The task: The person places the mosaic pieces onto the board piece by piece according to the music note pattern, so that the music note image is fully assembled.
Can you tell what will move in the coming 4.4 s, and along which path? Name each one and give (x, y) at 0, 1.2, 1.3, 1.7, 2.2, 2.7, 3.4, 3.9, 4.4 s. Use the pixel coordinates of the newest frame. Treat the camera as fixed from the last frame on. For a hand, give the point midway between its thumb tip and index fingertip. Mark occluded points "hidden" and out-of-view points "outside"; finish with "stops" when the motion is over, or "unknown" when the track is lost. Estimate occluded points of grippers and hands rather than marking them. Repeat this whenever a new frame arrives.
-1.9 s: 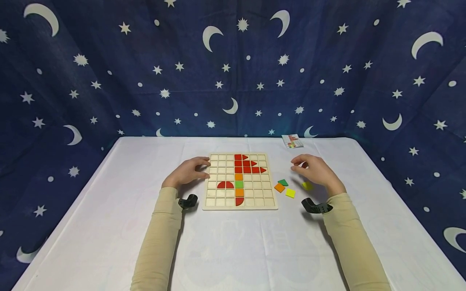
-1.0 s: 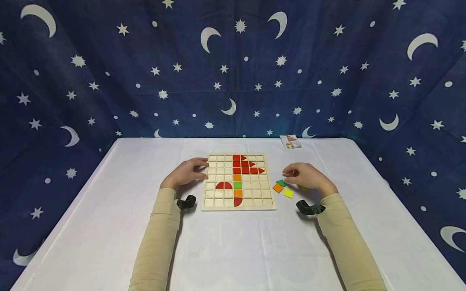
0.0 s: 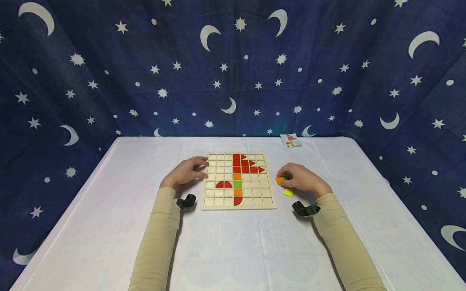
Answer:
orange square tile: (280, 179) (280, 180) (280, 180) (280, 180) (280, 180) (280, 180) (278, 179) (242, 187) (221, 191)

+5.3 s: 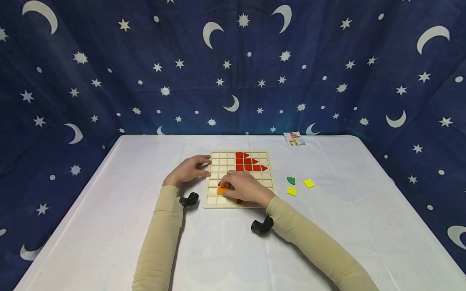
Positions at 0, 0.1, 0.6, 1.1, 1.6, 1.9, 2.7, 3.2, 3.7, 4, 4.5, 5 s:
yellow square tile: (309, 184) (309, 184) (309, 184) (309, 184) (309, 184) (309, 183) (310, 184) (309, 184) (308, 183) (308, 184) (306, 180) (255, 182)
right hand: (223, 192) (226, 190) (269, 173) (302, 171) (311, 176) (313, 182) (310, 185) (309, 185) (309, 185) (309, 185) (306, 182) (255, 184)

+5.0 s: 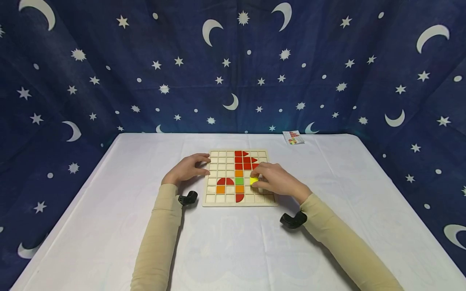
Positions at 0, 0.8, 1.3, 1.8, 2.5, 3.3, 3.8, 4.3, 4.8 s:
yellow square tile: (254, 181) (231, 189) stops
green quarter-circle tile: (290, 179) (290, 179) (290, 179) (290, 179) (291, 179) (291, 179) (290, 179) (271, 175) (225, 195)
right hand: (254, 183) (231, 192) (230, 191) (230, 191) (279, 179) (295, 181) (293, 181) (273, 178) (228, 197)

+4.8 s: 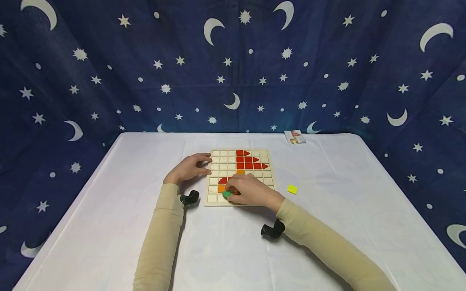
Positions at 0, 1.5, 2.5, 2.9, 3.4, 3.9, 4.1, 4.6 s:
right hand: (229, 196) (225, 199) (285, 166) (299, 170) (297, 185) (298, 193) (298, 189) (300, 185)

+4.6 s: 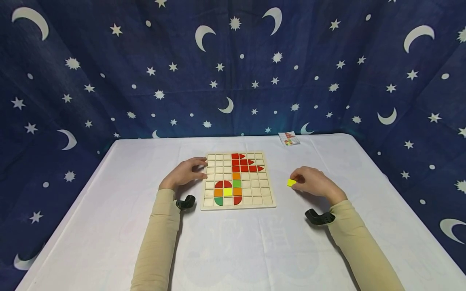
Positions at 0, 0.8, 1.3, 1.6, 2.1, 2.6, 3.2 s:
yellow square tile: (291, 183) (292, 181) (292, 181) (290, 181) (251, 187) (228, 200) (227, 200)
right hand: (295, 185) (294, 184) (293, 183) (292, 183) (251, 191) (229, 202) (230, 202)

